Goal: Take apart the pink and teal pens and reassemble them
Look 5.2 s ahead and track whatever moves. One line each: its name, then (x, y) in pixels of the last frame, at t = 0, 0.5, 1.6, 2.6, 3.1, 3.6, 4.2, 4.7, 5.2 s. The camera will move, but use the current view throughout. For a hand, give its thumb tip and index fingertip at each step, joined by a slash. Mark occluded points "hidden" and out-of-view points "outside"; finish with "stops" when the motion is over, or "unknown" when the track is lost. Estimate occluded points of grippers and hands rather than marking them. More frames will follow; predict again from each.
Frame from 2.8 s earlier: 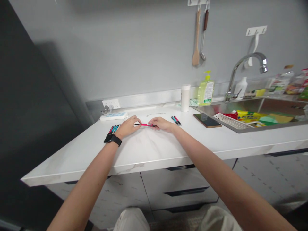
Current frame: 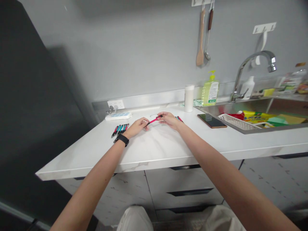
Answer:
pink pen barrel: (155, 119) (156, 119) (163, 119) hidden hidden hidden hidden hidden (161, 124)
white ink refill: hidden (150, 124) (151, 127) (155, 121) (159, 116) (158, 120) (158, 123) hidden hidden
left hand: (150, 123)/(150, 124) (150, 127)/(150, 125) (142, 130)/(146, 129) (151, 126)/(152, 124) (150, 126)/(150, 123) (146, 129)/(148, 129) stops
right hand: (158, 120)/(158, 116) (159, 119)/(158, 113) (166, 120)/(162, 116) (153, 123)/(151, 123) (157, 116)/(157, 116) (158, 118)/(158, 118) (156, 126)/(155, 122) (161, 123)/(157, 124) (163, 126)/(161, 126)

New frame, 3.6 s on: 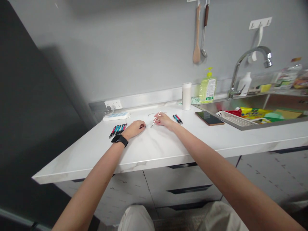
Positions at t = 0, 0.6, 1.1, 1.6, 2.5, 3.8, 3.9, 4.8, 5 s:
right hand: (156, 117)/(155, 117) (153, 125)/(153, 121) (158, 122)/(155, 123) (161, 125)/(158, 125) (163, 124)/(161, 123) (154, 125)/(152, 127) stops

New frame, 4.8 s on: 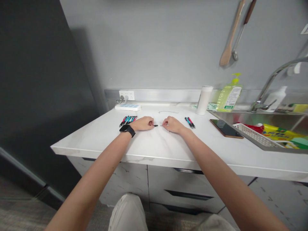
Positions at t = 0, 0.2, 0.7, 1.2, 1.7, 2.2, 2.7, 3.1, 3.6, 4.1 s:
black pen grip tip: (155, 126) (155, 123) (157, 120) (159, 120) (158, 121) (156, 120) (154, 124) (153, 126) stops
left hand: (153, 127)/(153, 126) (153, 125)/(154, 125) (155, 121)/(156, 121) (156, 122)/(157, 122) (156, 123)/(157, 122) (156, 124)/(158, 119) (157, 125)/(156, 123) (159, 122)/(159, 123) (150, 120)/(151, 121) (150, 123)/(151, 124)
right hand: (164, 125)/(163, 126) (165, 124)/(163, 125) (165, 120)/(163, 121) (165, 120)/(162, 121) (163, 120)/(160, 120) (170, 122)/(167, 122) (169, 121)/(167, 122) (162, 122)/(160, 123) (171, 123)/(172, 123) (170, 123)/(168, 122)

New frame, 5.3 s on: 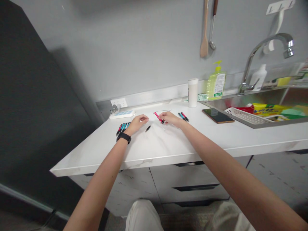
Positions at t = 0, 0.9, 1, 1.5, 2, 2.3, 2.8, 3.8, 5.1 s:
pink pen barrel: (159, 118) (155, 122) (155, 122) (156, 118) (162, 110) (163, 117) (163, 116) (163, 121) (165, 124)
black pen grip tip: (148, 128) (148, 128) (148, 128) (148, 128) (148, 128) (148, 128) (150, 125) (151, 116) (153, 118)
white ink refill: (150, 121) (146, 116) (147, 117) hidden hidden hidden hidden hidden (161, 108)
left hand: (149, 121)/(149, 121) (149, 118)/(149, 117) (149, 118)/(149, 117) (146, 109)/(146, 109) (144, 122)/(145, 126) (149, 126)/(146, 129) (150, 128)/(149, 130) (151, 119)/(151, 121) (154, 121)/(153, 121)
right hand: (160, 119)/(159, 120) (153, 124)/(155, 126) (153, 123)/(155, 125) (156, 119)/(156, 120) (162, 112)/(162, 112) (163, 116)/(163, 117) (164, 115)/(163, 113) (166, 122)/(164, 121) (160, 107)/(162, 107)

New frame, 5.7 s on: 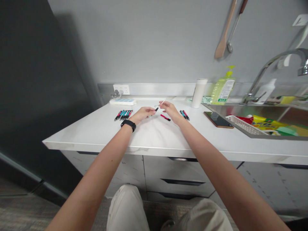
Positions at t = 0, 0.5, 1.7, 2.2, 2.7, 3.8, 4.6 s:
pink pen barrel: (166, 117) (166, 117) (164, 116) (164, 108) (165, 110) (165, 103) (166, 102)
black pen grip tip: (156, 110) (156, 110) (149, 109) (149, 112) (152, 112) (159, 112) (159, 111)
white ink refill: (162, 103) (157, 103) (152, 104) (154, 109) (157, 111) hidden hidden
left hand: (156, 113)/(156, 112) (157, 113)/(156, 113) (150, 113)/(149, 111) (147, 115)/(148, 113) (151, 114)/(153, 113) (159, 116)/(158, 115) (160, 116)/(158, 115)
right hand: (160, 106)/(159, 104) (160, 104)/(160, 101) (166, 117)/(163, 116) (166, 108)/(162, 108) (166, 111)/(162, 110) (165, 104)/(165, 101) (164, 103)/(166, 101)

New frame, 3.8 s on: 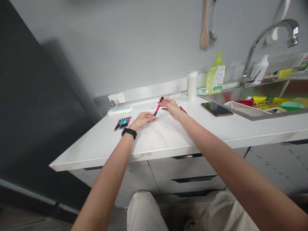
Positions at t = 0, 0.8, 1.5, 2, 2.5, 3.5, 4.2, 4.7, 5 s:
right hand: (159, 104)/(160, 101) (159, 104)/(160, 101) (157, 103)/(158, 103) (156, 107)/(155, 105) (155, 109)/(157, 107) (155, 111)/(156, 108) (154, 109)/(154, 108) (154, 110)/(154, 108) (153, 110)/(156, 108)

